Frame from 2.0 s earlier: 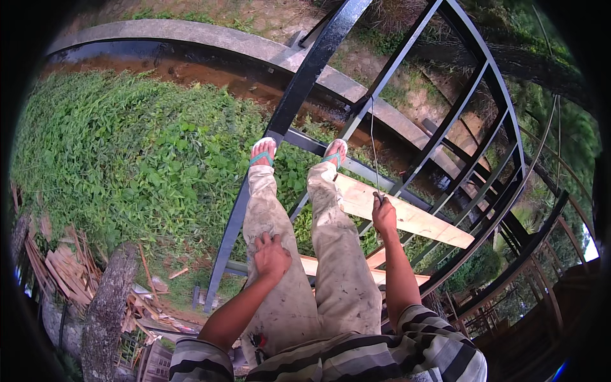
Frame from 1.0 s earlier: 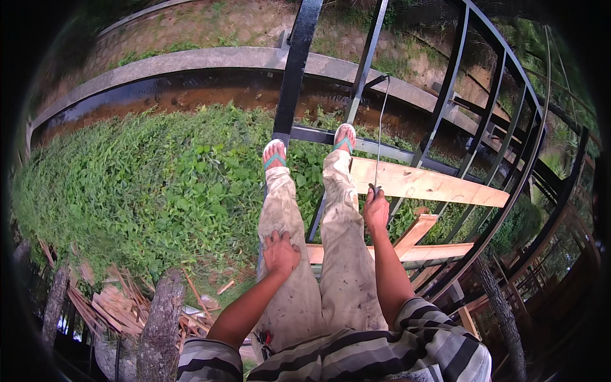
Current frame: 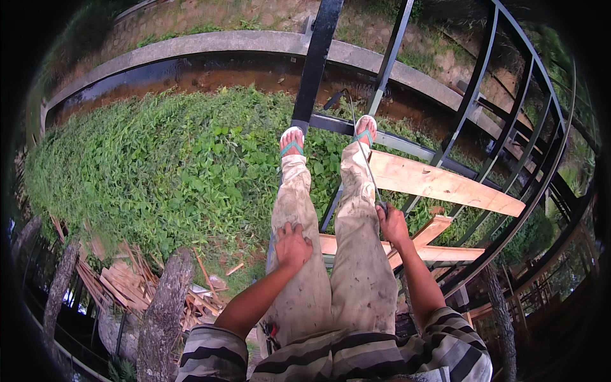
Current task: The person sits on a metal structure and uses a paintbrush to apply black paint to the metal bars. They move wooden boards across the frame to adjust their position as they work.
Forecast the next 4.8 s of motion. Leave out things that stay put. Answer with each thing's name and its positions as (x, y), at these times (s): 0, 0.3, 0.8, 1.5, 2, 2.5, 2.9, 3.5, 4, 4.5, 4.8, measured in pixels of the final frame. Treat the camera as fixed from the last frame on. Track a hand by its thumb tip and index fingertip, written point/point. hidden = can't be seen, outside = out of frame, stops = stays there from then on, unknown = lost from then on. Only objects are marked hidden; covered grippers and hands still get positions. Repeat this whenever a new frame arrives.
long-handled paint roller: (366, 160) (354, 150) (356, 147) (373, 142) (386, 159) (389, 158) (388, 162) (388, 184) (437, 180) (425, 177) (395, 170)
left hand: (307, 240)/(301, 229) (309, 240)/(302, 230) (310, 240)/(303, 229) (316, 240)/(307, 230) (315, 240)/(307, 229) (308, 236)/(301, 225) (299, 229)/(293, 214) (306, 209)/(304, 199) (349, 217)/(341, 207) (342, 209)/(339, 208) (340, 186)/(340, 182)
right hand: (380, 207)/(384, 208) (371, 179)/(378, 185) (374, 179)/(382, 191) (381, 175)/(387, 178) (395, 193)/(391, 207) (394, 184)/(388, 202) (390, 187)/(378, 202) (379, 231)/(356, 247) (431, 229)/(417, 245) (419, 236)/(403, 251) (386, 237)/(364, 253)

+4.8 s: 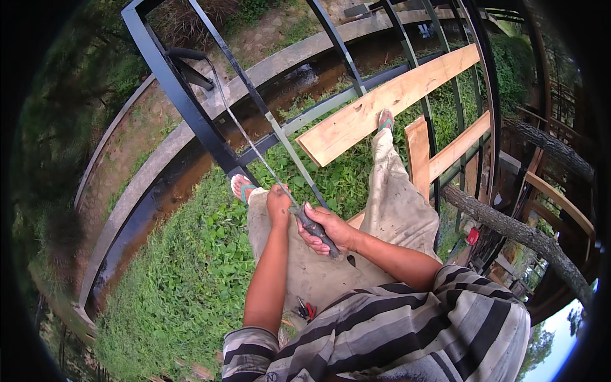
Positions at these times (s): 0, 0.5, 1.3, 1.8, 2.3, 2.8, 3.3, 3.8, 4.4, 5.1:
long-handled paint roller: (260, 156) (325, 127) (367, 110) (366, 101) (340, 117) (325, 112) (404, 94) (390, 105) (398, 95) (384, 63)
long light wooden board: (401, 93) (401, 93) (383, 103) (372, 106) (382, 96) (382, 96) (409, 75) (378, 96) stops
left hand: (285, 189)/(285, 186) (303, 170)/(301, 171) (309, 141)/(304, 142) (294, 150)/(290, 152) (243, 185)/(240, 184) (228, 248)/(227, 247) (316, 139)/(309, 137) (357, 170)/(341, 167) (365, 170)/(353, 172) (369, 172)/(359, 174)
right hand: (307, 203)/(302, 231) (358, 181)/(347, 202) (385, 161)/(375, 174) (388, 160)/(378, 174) (372, 177)/(363, 196) (361, 174)/(345, 184) (424, 117)/(425, 124) (414, 127)/(416, 136) (423, 120)/(427, 124) (422, 72)/(427, 69)

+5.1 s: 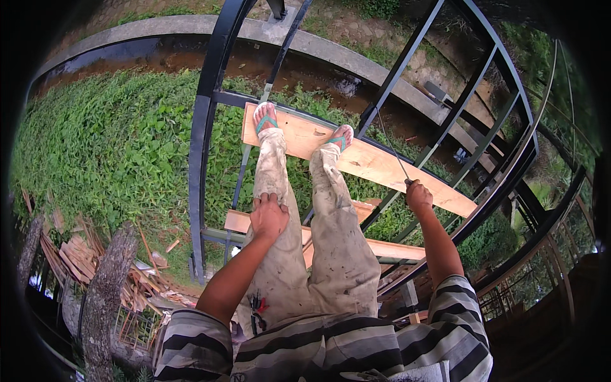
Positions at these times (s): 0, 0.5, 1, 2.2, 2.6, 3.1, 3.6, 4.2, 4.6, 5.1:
long-handled paint roller: (392, 148) (389, 148) (389, 158) (386, 154) (393, 157) (398, 160) (426, 154) (368, 111) (325, 115) (267, 179)
left hand: (282, 206)/(275, 200) (281, 205)/(275, 198) (288, 205)/(280, 199) (292, 206)/(285, 201) (289, 207)/(283, 202) (290, 207)/(283, 203) (296, 203)/(288, 200) (325, 212)/(311, 205) (325, 235)/(309, 231) (318, 264)/(305, 260)
right hand: (409, 185)/(416, 187) (405, 182)/(413, 184) (409, 196)/(419, 197) (407, 180)/(418, 180) (414, 183)/(425, 181) (423, 188)/(433, 187) (443, 186)/(448, 201) (402, 142)/(412, 148) (364, 138)/(381, 141) (317, 202)/(318, 179)

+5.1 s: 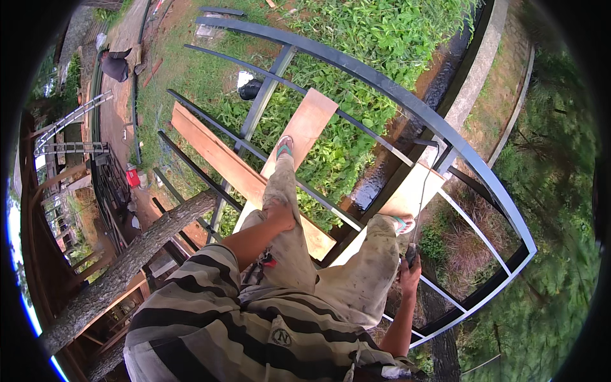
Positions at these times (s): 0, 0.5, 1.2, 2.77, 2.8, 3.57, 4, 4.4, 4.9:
long-handled paint roller: (419, 210) (287, 121) (258, 103) (248, 100) (247, 101) (246, 100) (252, 100) (283, 111) (436, 219)
left hand: (288, 223)/(284, 201) (277, 207)/(272, 199) (254, 187)/(254, 186) (255, 191)/(254, 190) (255, 191)/(254, 190) (258, 194)/(257, 193) (264, 198)/(260, 193) (266, 184)/(260, 179) (297, 151)/(298, 146)
right hand: (403, 258)/(410, 253) (301, 158)/(306, 143) (261, 108)/(263, 101) (251, 111)/(254, 103) (250, 111)/(253, 103) (252, 112)/(255, 104) (257, 115)/(261, 109) (291, 147)/(298, 134) (388, 254)/(407, 248)

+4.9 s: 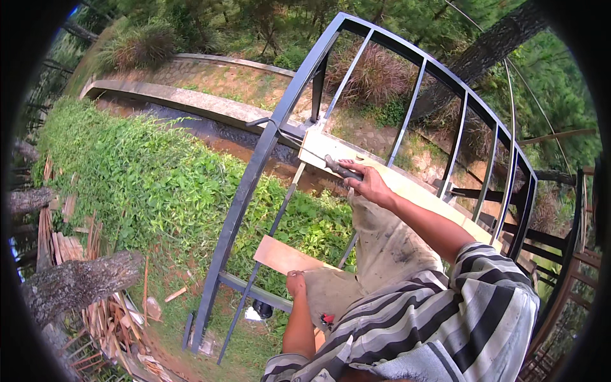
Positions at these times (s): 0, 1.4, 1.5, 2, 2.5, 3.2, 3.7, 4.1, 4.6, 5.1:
long-handled paint roller: (305, 150) (437, 89) (437, 82) (403, 63) (367, 67) (350, 84) (374, 80) (431, 118) (474, 185) (494, 199)
left hand: (299, 269)/(295, 269) (342, 147)/(335, 146) (348, 153)/(342, 150) (352, 146)/(340, 144) (353, 164)/(341, 163) (343, 157)/(331, 157) (334, 141)/(325, 144) (343, 143)/(335, 139) (391, 207)/(383, 209) (423, 212)/(416, 217)
right hand: (348, 181)/(341, 165) (456, 123)/(450, 122) (457, 116)/(451, 114) (432, 89)/(426, 90) (391, 80)/(389, 83) (373, 98)/(370, 102) (385, 106)/(374, 106) (426, 143)/(417, 139) (464, 204)/(457, 202) (486, 216)/(482, 212)

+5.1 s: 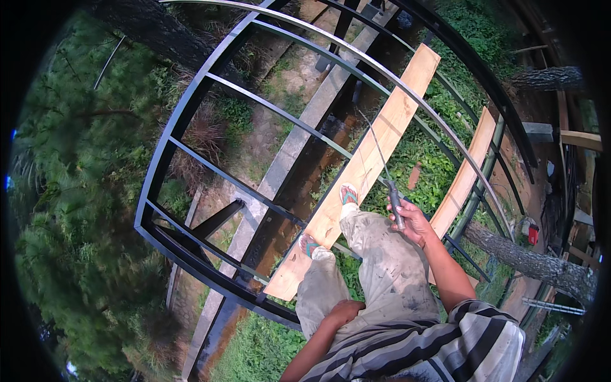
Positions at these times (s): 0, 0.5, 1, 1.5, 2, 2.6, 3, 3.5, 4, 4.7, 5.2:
long-handled paint roller: (379, 153) (376, 111) (373, 104) (363, 87) (384, 114) (390, 103) (378, 108) (340, 91) (337, 86) (353, 95) (327, 79)
left hand: (360, 311)/(363, 308) (395, 275)/(394, 277) (419, 256)/(419, 257) (381, 185)/(376, 183) (388, 157)/(384, 155) (364, 168)/(359, 165) (324, 198)/(320, 197) (267, 197)/(255, 201) (253, 198)/(250, 206) (255, 205)/(255, 210) (258, 205)/(259, 211)
right hand: (398, 207)/(390, 197) (407, 154)/(400, 150) (409, 137)/(402, 134) (390, 115)/(390, 114) (405, 134)/(410, 138) (414, 125)/(419, 131) (404, 127)/(411, 132) (367, 109)/(372, 114) (358, 109)/(362, 113) (367, 119)/(370, 124) (336, 98)/(340, 102)

